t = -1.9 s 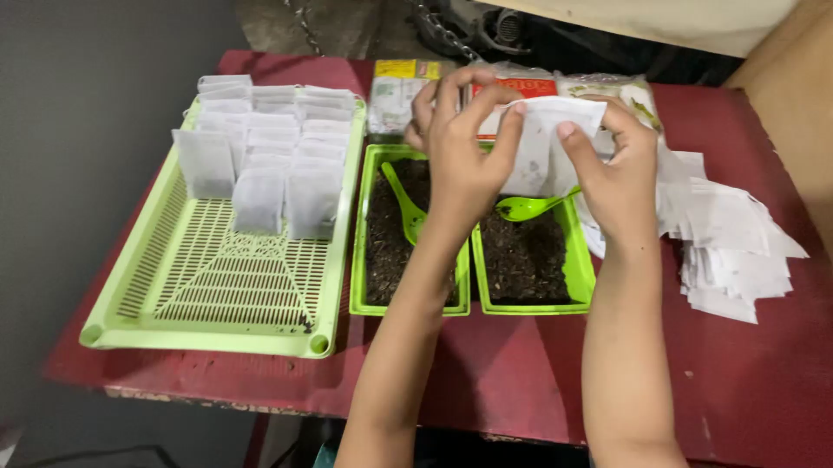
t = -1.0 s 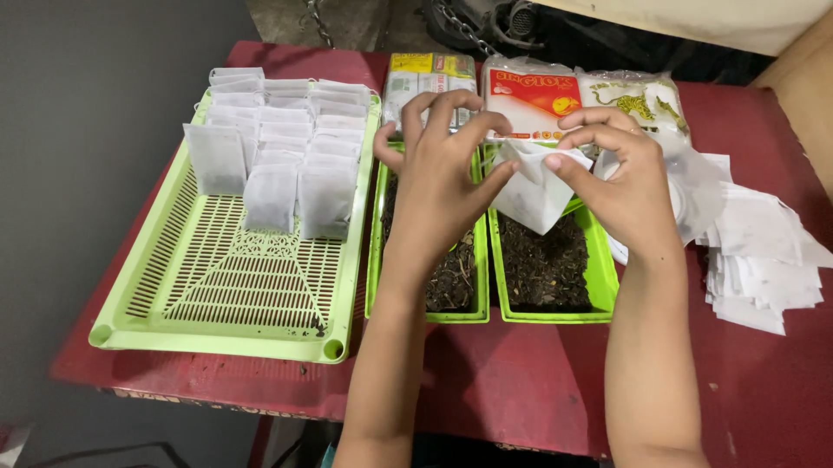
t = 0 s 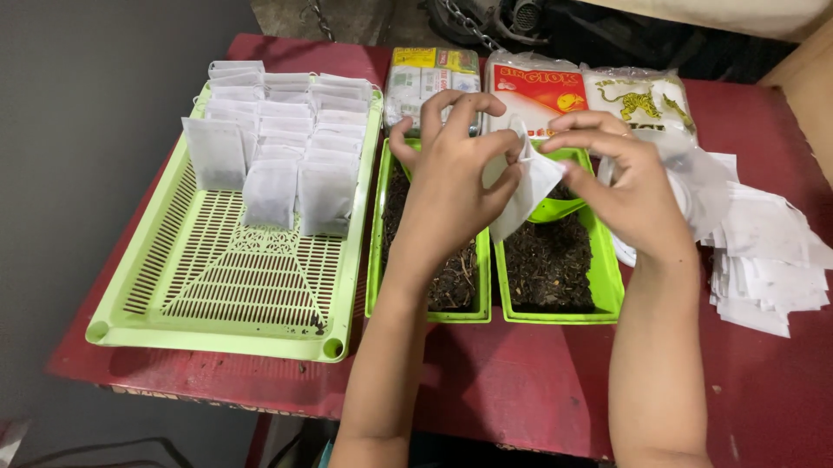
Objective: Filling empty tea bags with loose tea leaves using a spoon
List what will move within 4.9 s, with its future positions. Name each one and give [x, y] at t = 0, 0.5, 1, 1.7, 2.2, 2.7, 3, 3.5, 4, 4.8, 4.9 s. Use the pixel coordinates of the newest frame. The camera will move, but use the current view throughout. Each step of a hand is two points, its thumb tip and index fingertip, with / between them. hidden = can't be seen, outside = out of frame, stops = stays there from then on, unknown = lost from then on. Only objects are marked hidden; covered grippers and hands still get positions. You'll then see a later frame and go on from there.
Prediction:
white drawstring tea bag: [525, 186] [525, 184] [545, 165] [536, 180] [552, 176] [559, 170] [549, 172] [513, 170] stops
green plastic spoon: [557, 208] [557, 208] [557, 208] [557, 208] [557, 208] [557, 208] [557, 208] [557, 208] [562, 206] [562, 160] [562, 155]
left hand: [516, 173]/[516, 163] [517, 171]/[521, 164] [567, 196]/[530, 139] [540, 163]/[524, 169] [571, 214]/[553, 165] [544, 247]/[525, 130] [524, 214]/[526, 173] [478, 191]/[481, 179] [473, 189]/[480, 173] stops
right hand: [557, 164]/[543, 146] [549, 153]/[553, 143] [573, 139]/[574, 136] [558, 162]/[566, 151] [572, 170]/[579, 148] [611, 151]/[620, 136] [582, 182]/[584, 128] [599, 193]/[616, 204] [614, 185]/[627, 191] [598, 148]/[598, 146] [584, 151]/[591, 147]

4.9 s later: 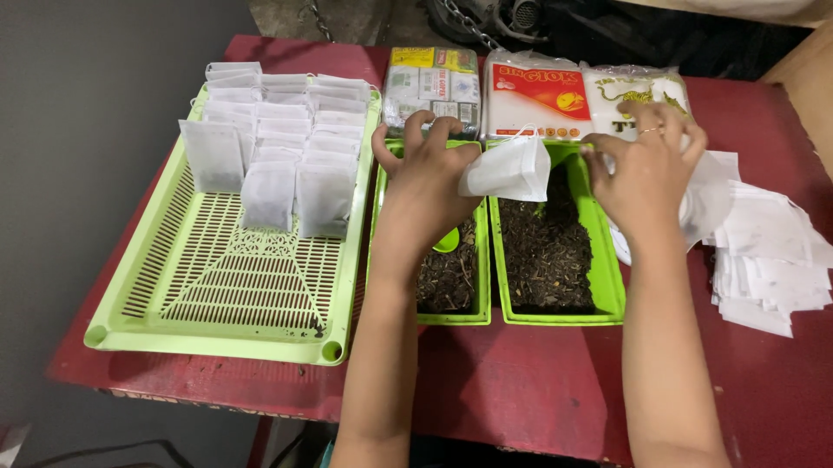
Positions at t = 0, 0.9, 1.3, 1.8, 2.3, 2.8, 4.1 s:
white drawstring tea bag: [508, 170] [507, 172] [509, 173] [507, 173] [507, 175] [501, 185] [518, 187]
green plastic spoon: [557, 159] [592, 200] [569, 160] [565, 215] [586, 198] [602, 190] hidden
left hand: [471, 193]/[474, 173] [482, 197]/[474, 178] [485, 198]/[475, 177] [482, 198]/[472, 181] [483, 199]/[473, 178] [472, 208]/[463, 197] [515, 226]/[495, 212]
right hand: [582, 151]/[589, 147] [617, 183]/[614, 179] [576, 168]/[582, 162] [573, 206]/[570, 211] [615, 178]/[607, 177] [644, 152]/[646, 164] [684, 160]/[661, 128]

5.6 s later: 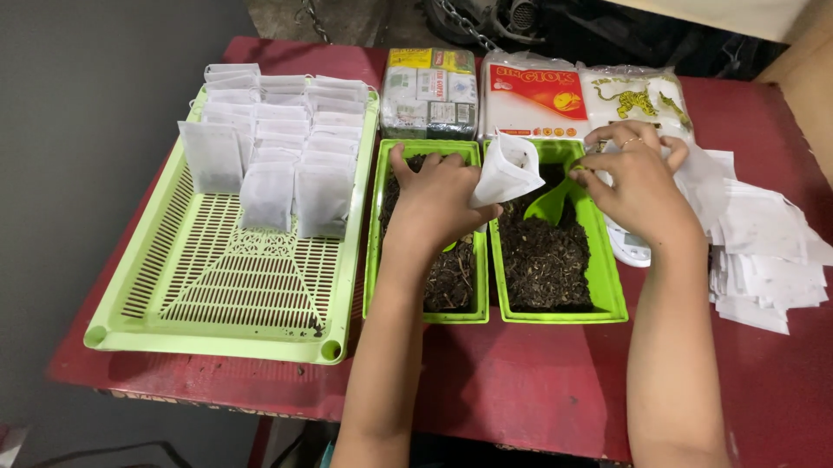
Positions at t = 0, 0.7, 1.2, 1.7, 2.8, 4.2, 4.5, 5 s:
white drawstring tea bag: [505, 170] [503, 186] [503, 195] [510, 192] [504, 182] [540, 143] [562, 128] [566, 133]
green plastic spoon: [557, 195] [581, 178] [594, 156] [584, 139] [557, 210] [547, 213] stops
left hand: [500, 212]/[473, 198] [470, 216]/[464, 206] [458, 215]/[461, 215] [503, 227]/[480, 214] [494, 223]/[474, 217] [530, 195]/[513, 183] [524, 193]/[507, 177] [537, 192]/[528, 186]
right hand: [575, 176]/[573, 180] [625, 141]/[624, 149] [678, 119]/[673, 131] [673, 148]/[656, 120] [619, 189]/[606, 202] [538, 197]/[546, 179] [560, 173]/[558, 163] [545, 189]/[551, 183]

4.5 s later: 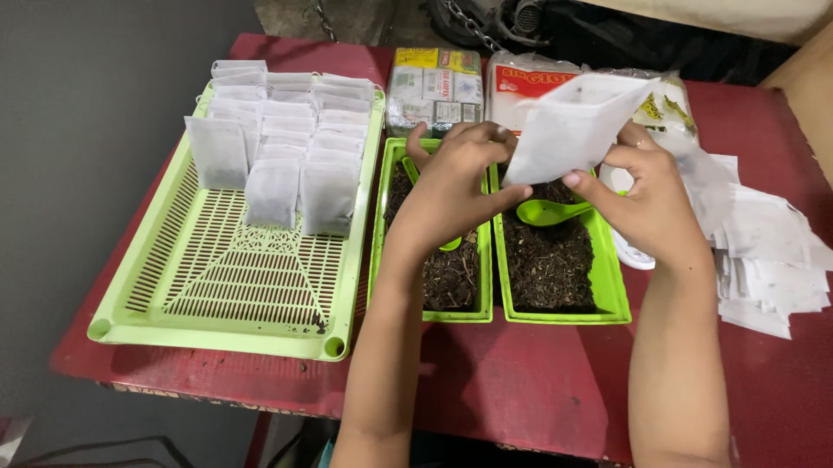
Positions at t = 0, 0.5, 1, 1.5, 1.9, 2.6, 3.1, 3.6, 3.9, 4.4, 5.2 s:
white drawstring tea bag: [570, 129] [574, 134] [573, 135] [575, 136] [572, 149] [578, 164] [577, 145] [583, 150] [582, 161] [563, 135] [570, 133]
left hand: [531, 193]/[514, 177] [545, 192]/[536, 186] [547, 192]/[544, 171] [544, 195]/[520, 187] [537, 209]/[518, 187] [540, 211]/[540, 199] [553, 185]/[526, 194] [557, 208]/[530, 198] [556, 215]/[550, 195] [557, 176]/[523, 190] [552, 188]/[540, 194]
right hand: [568, 174]/[566, 163] [552, 189]/[558, 184] [541, 195]/[539, 188] [536, 203]/[535, 187] [573, 173]/[567, 163] [556, 186]/[565, 169] [566, 172]/[564, 165] [573, 166]/[580, 172] [561, 187]/[566, 148] [566, 169]/[566, 154] [577, 160]/[579, 146]

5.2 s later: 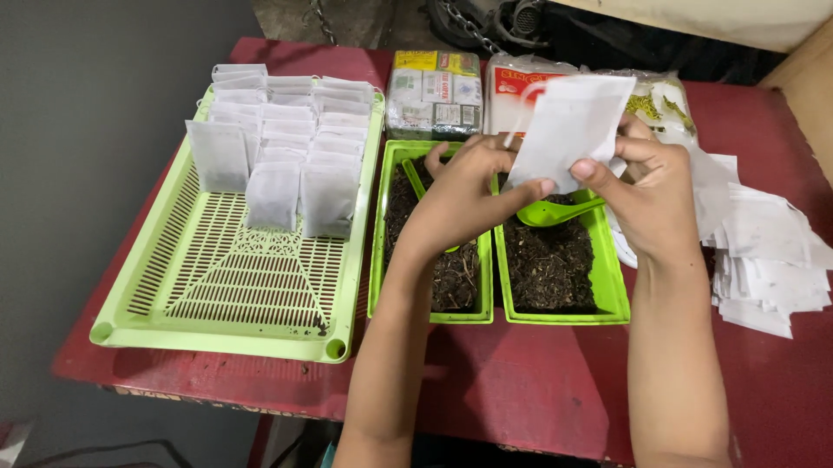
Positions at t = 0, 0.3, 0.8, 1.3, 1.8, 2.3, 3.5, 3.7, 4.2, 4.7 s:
white drawstring tea bag: [569, 134] [572, 141] [572, 167] [565, 180] [547, 193] [553, 183] [546, 193] [544, 201] [543, 192] [560, 200]
left hand: [551, 188]/[539, 195] [547, 174]/[534, 189] [560, 186]/[540, 174] [560, 180]/[554, 171] [541, 174]/[536, 171] [541, 175]/[522, 154] [548, 174]/[548, 173] [556, 178]/[554, 176] [576, 210]/[566, 159] [553, 249]/[543, 202]
right hand: [575, 161]/[578, 147] [570, 170]/[574, 155] [575, 165]/[581, 142] [568, 167]/[566, 161] [589, 160]/[556, 148] [577, 162]/[580, 156] [570, 167]/[578, 167] [565, 172]/[575, 176] [572, 176]/[576, 168] [606, 187]/[607, 175]

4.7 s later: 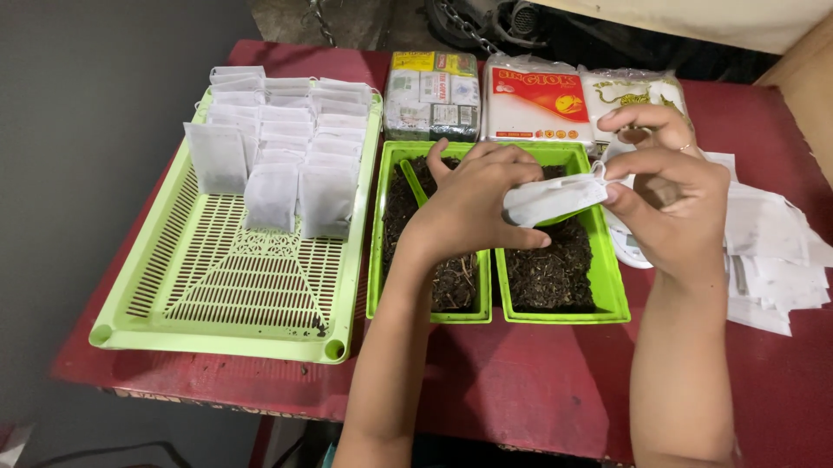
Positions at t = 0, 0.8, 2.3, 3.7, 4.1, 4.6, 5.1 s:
white drawstring tea bag: [556, 199] [526, 184] [526, 181] [524, 185] [524, 186] [498, 176] [518, 185]
green plastic spoon: [560, 218] [568, 210] [574, 157] [570, 171] [575, 166] [598, 166] [599, 151]
left hand: [550, 247]/[540, 201] [497, 204]/[491, 172] [489, 201]/[487, 175] [488, 201]/[484, 176] [489, 202]/[485, 178] [451, 190]/[451, 188] [498, 215]/[482, 213]
right hand: [601, 185]/[602, 173] [611, 199]/[623, 198] [634, 174]/[594, 158] [567, 175]/[565, 168] [590, 157]/[587, 155] [670, 116]/[670, 123] [681, 122]/[666, 120]

